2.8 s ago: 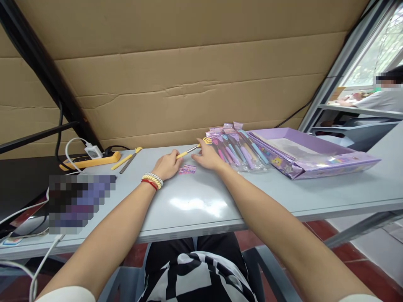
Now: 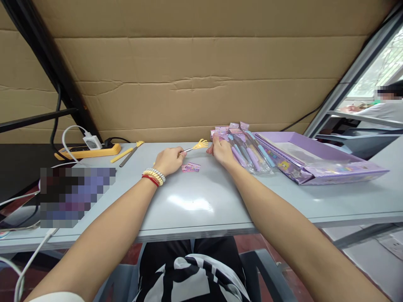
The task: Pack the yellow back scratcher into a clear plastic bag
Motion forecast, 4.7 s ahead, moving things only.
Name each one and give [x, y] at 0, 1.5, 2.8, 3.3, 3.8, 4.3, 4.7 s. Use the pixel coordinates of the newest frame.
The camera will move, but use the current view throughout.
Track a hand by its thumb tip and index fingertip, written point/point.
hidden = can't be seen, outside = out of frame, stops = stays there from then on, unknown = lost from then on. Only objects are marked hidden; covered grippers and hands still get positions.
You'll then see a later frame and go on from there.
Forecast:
yellow telescopic back scratcher: [188, 150] [183, 160] stops
clear plastic bag: hidden hidden [328, 164] [336, 162] [245, 89] [197, 140] [198, 154]
left hand: [184, 153]/[183, 156] [170, 150]/[171, 152] [174, 156]/[175, 157] [175, 158]/[175, 159] [188, 158]/[180, 140] [182, 149]/[184, 139] [180, 143]/[176, 139]
right hand: [211, 133]/[209, 154] [253, 123]/[248, 123] [335, 169]/[341, 161] [355, 160]/[359, 160] [264, 69]/[274, 69] [215, 122]/[210, 132] [215, 141]/[210, 137]

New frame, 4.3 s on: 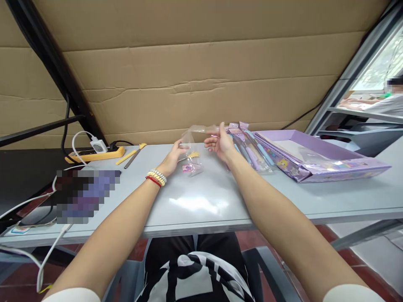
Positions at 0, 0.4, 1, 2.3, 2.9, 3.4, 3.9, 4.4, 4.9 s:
clear plastic bag: [196, 141] [198, 154] [198, 157] [198, 160] stops
left hand: [183, 150]/[185, 140] [180, 144]/[176, 140] [167, 148]/[174, 147] [184, 146]/[206, 153] [179, 149]/[195, 154] [177, 141]/[178, 145] [175, 147]/[185, 157] [175, 155]/[174, 147] [176, 156]/[179, 152]
right hand: [214, 123]/[208, 133] [214, 142]/[209, 138] [211, 148]/[209, 143] [176, 177]/[178, 172] [180, 186]/[180, 178] [172, 164]/[184, 162] [170, 160]/[177, 166] [195, 155]/[193, 152] [204, 152]/[198, 150]

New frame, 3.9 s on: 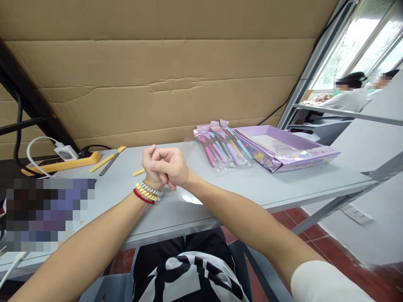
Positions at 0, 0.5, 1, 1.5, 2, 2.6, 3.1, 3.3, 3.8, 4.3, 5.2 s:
yellow telescopic back scratcher: [141, 171] [141, 171] [141, 171] [141, 171] [141, 171] [141, 171] [141, 171] [141, 171] [141, 171] [161, 162] [158, 160]
clear plastic bag: [188, 151] [188, 151] [188, 151] [188, 151] [180, 151] [174, 136] [161, 143] [161, 144] [168, 157] [177, 149] [180, 144]
left hand: [154, 149]/[166, 158] [156, 158]/[154, 149] [158, 158]/[160, 154] [165, 158]/[166, 162] [171, 160]/[171, 164] [149, 143]/[151, 143] [138, 143]/[140, 140] [144, 145]/[141, 133] [158, 153]/[154, 142] [161, 162]/[164, 159] [157, 162]/[156, 164]
right hand: [145, 164]/[156, 169] [177, 156]/[175, 153] [186, 152]/[180, 150] [183, 157]/[185, 158] [183, 153]/[189, 155] [196, 134]/[196, 129] [201, 146]/[180, 141] [190, 140]/[179, 150] [184, 159]/[173, 151] [188, 152]/[182, 143] [188, 148]/[189, 141]

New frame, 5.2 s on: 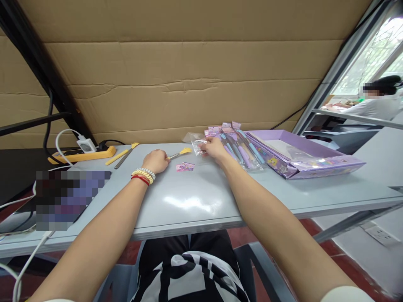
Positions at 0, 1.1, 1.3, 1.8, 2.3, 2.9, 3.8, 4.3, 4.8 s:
yellow telescopic back scratcher: [172, 157] [183, 149] [183, 149] [183, 147] [188, 146] [190, 148] [187, 145] [180, 139] [154, 126]
clear plastic bag: [195, 142] [203, 134] [204, 134] [199, 134] [200, 132] [204, 132] [200, 133] [210, 129] [195, 175]
left hand: [168, 159]/[167, 161] [177, 154]/[176, 155] [177, 154]/[177, 155] [179, 154]/[178, 155] [182, 158]/[179, 157] [180, 163]/[176, 165] [178, 155]/[176, 160] [167, 148]/[163, 155] [144, 133]/[148, 147]
right hand: [199, 148]/[200, 140] [211, 130]/[209, 126] [209, 130]/[205, 127] [195, 131]/[193, 136] [192, 137]/[189, 139] [209, 122]/[196, 136] [193, 137]/[189, 143] [206, 127]/[202, 131] [193, 173]/[194, 177]

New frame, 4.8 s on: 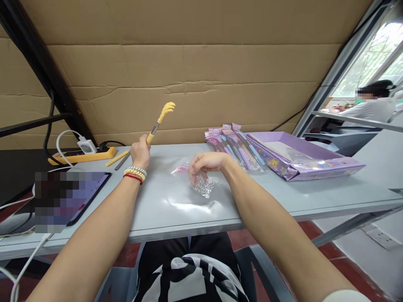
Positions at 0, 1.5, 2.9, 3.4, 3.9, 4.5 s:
yellow telescopic back scratcher: [155, 128] [188, 134] [186, 141] [194, 134] [171, 153] [235, 117]
clear plastic bag: [196, 177] [181, 198] stops
left hand: [144, 135]/[149, 149] [161, 141]/[161, 143] [176, 148]/[169, 153] [131, 143]/[130, 145] [167, 153]/[165, 156] [136, 145]/[136, 149]
right hand: [194, 175]/[195, 179] [224, 118]/[226, 127] [205, 122]/[207, 136] [272, 122]/[266, 130] [179, 143]/[185, 157] [256, 125]/[246, 132]

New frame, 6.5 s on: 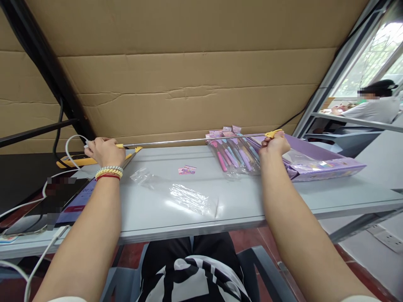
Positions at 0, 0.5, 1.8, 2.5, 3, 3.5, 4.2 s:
yellow telescopic back scratcher: [189, 141] [191, 143] [199, 143] [204, 143] [216, 144] [221, 143] [226, 152]
clear plastic bag: [179, 195] [179, 195] [179, 195] [175, 178] [170, 165] [171, 166] [176, 167]
left hand: [122, 146]/[120, 146] [125, 149]/[121, 148] [177, 154]/[176, 145] [184, 181]/[180, 176] [176, 162]/[176, 158] [176, 160]/[176, 157] [176, 156]/[182, 158]
right hand: [280, 133]/[279, 134] [278, 135]/[278, 134] [221, 135]/[213, 144] [224, 129]/[217, 143] [243, 124]/[230, 139] [248, 125]/[235, 136] [204, 142]/[210, 144]

